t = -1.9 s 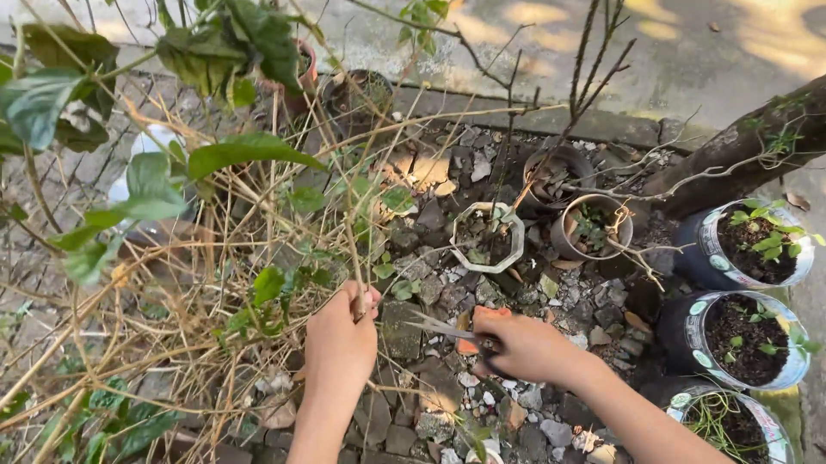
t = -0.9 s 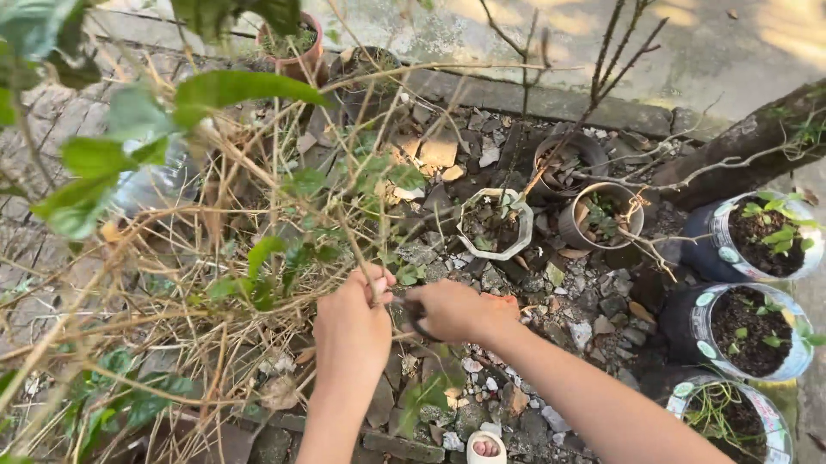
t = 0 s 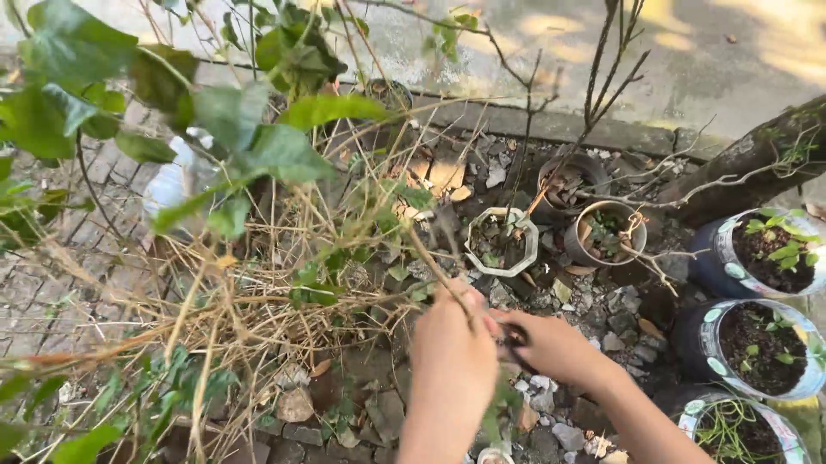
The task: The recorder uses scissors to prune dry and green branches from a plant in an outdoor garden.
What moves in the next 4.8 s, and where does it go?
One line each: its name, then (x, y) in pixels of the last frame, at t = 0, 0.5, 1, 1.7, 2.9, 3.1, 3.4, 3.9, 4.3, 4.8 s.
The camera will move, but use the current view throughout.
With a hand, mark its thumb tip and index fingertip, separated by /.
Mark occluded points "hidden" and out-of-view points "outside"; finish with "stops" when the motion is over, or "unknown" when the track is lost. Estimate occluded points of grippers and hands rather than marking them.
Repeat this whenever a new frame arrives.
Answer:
black-handled scissors: (508, 338) hidden hidden (685, 352) outside outside outside outside outside outside
long forked branch with a thick stem: (452, 290) (512, 305) (686, 389) outside outside outside outside outside outside outside
left hand: (467, 305)/(473, 309) (519, 278)/(542, 278) (704, 382)/(720, 392) outside outside outside outside outside outside outside
right hand: (503, 351)/(499, 325) (634, 454)/(634, 410) unknown

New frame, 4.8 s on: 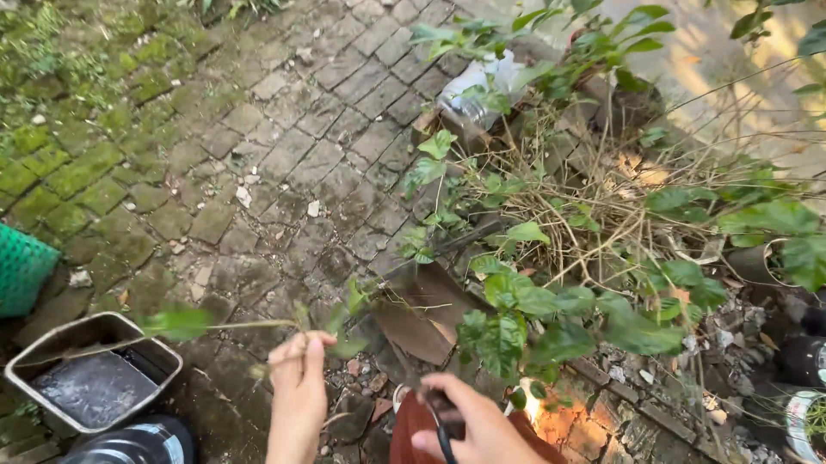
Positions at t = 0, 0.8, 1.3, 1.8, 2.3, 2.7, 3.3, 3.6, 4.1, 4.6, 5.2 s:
black-handled scissors: (436, 423) hidden hidden hidden (743, 189) (749, 229) (741, 220) (748, 225) (760, 221) (792, 232) (801, 196)
long forked branch with a thick stem: (303, 333) (406, 311) (406, 311) hidden hidden hidden hidden hidden hidden hidden hidden
left hand: (309, 341)/(326, 347) (418, 343)/(393, 334) unknown

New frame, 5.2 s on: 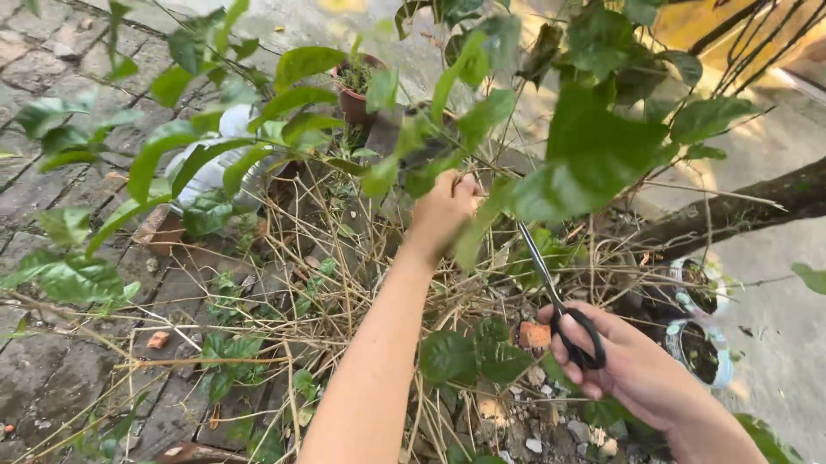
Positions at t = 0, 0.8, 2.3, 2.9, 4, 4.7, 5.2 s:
black-handled scissors: (558, 307) (668, 273) (469, 295) (353, 290) (353, 278) (360, 256) (316, 268)
thin branch with broad green leaves: hidden hidden (221, 266) (213, 271) (196, 293) (172, 285) (205, 286)
left hand: (467, 181)/(470, 187) (406, 191)/(429, 221) (235, 268)/(230, 262) (223, 274)/(238, 275) (177, 292)/(200, 297) (140, 287)/(169, 290) (176, 293)/(198, 300)
right hand: (570, 319)/(544, 318) (665, 253)/(640, 261) (463, 324)/(522, 258) (342, 306)/(355, 302) (355, 278)/(371, 257) (358, 260)/(366, 256) (303, 265)/(301, 229)

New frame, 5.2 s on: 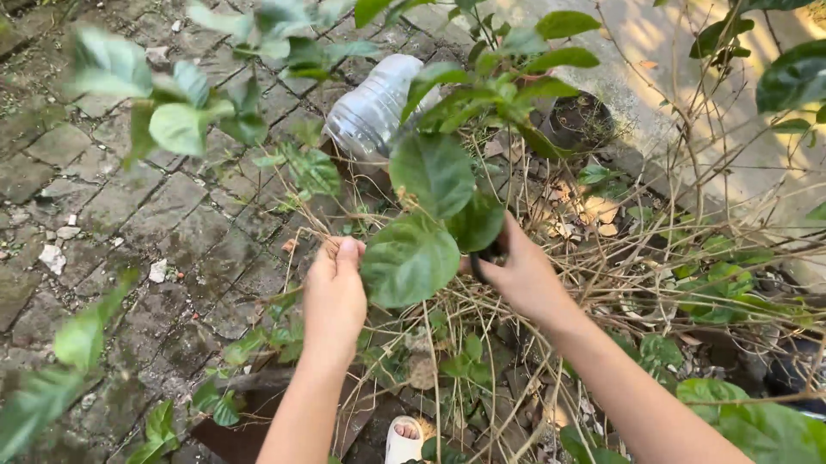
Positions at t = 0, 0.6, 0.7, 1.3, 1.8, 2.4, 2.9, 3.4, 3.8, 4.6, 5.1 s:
black-handled scissors: (480, 262) (410, 200) (406, 200) (594, 88) outside outside outside outside outside outside outside
thin branch with broad green leaves: (374, 245) (374, 308) (370, 310) (358, 240) (315, 293) (393, 364) outside outside outside hidden hidden
left hand: (351, 243)/(365, 256) (332, 291)/(351, 303) (330, 295)/(351, 304) (378, 318)/(415, 306) (349, 429)/(405, 380) (446, 444)/(476, 446) outside outside outside outside outside
right hand: (469, 255)/(475, 216) (432, 227)/(425, 194) (427, 231)/(419, 199) (548, 130)/(579, 83) (795, 252)/outside outside outside outside outside outside outside

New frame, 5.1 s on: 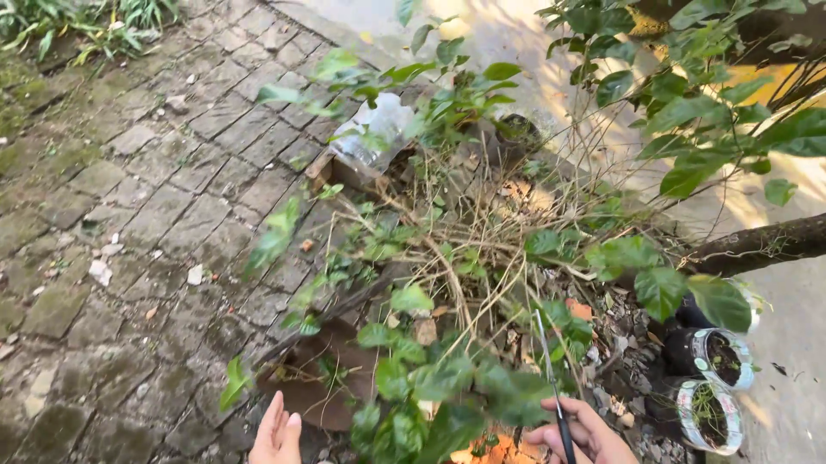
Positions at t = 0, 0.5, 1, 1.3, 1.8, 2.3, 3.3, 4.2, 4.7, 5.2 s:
black-handled scissors: (558, 402) (566, 338) (521, 262) (530, 237) (509, 230) (500, 255) (476, 234) (506, 293) (544, 260) (562, 220)
thin dry twig: hidden hidden hidden hidden (469, 214) (469, 201) (464, 200) (507, 216) (444, 199) (412, 167)
left hand: (297, 415)/(278, 394) (423, 284)/(418, 269) (474, 245)/(479, 232) (472, 233)/(461, 203) (464, 229)/(465, 218) (469, 205)/(468, 208) (466, 204)/(466, 207) (497, 222)/(488, 236) (440, 222)/(436, 230) (413, 189)/(424, 194)
right hand: (546, 430)/(546, 405) (560, 356)/(561, 334) (519, 263)/(517, 263) (526, 232)/(527, 236) (514, 242)/(519, 224) (514, 262)/(512, 248) (474, 245)/(493, 233) (509, 296)/(508, 289) (552, 274)/(547, 265) (558, 231)/(558, 220)

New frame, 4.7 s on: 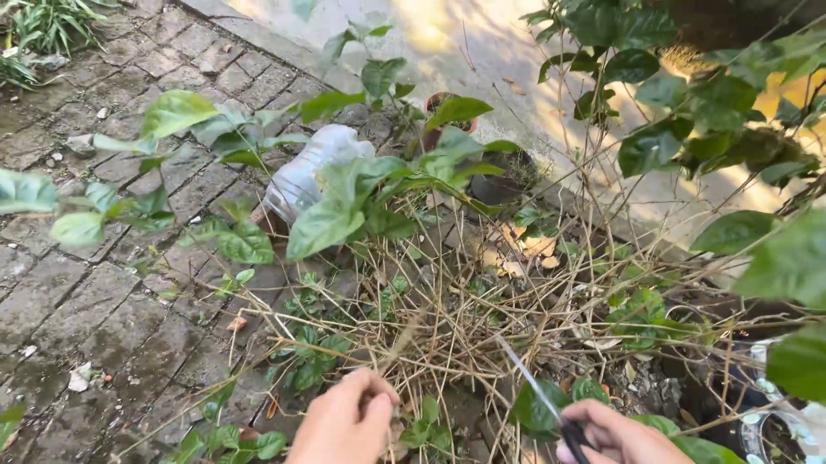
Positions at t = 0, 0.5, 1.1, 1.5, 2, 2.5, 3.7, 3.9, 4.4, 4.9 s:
black-handled scissors: (558, 415) (584, 369) (600, 322) (612, 323) (549, 358) (485, 435) outside outside outside (502, 460)
thin dry twig: (398, 348) (345, 302) (292, 337) hidden hidden hidden hidden hidden hidden hidden
long pale stem with leaves: hidden hidden hidden (400, 455) outside outside (220, 433) (194, 416) outside (342, 407)
left hand: (388, 396)/(385, 401) (344, 344)/(365, 345) (287, 367)/(311, 363) (297, 377)/(304, 359) outside outside (187, 439)/(195, 457) (177, 416)/(175, 420) outside (374, 428)/(370, 404)
right hand: (571, 446)/(563, 422) (579, 395)/(578, 362) (590, 326)/(602, 317) (604, 325)/(617, 320) (544, 368)/(553, 349) outside/(493, 428) outside/(518, 461) outside/(511, 459) outside/(506, 459) outside/(518, 455)

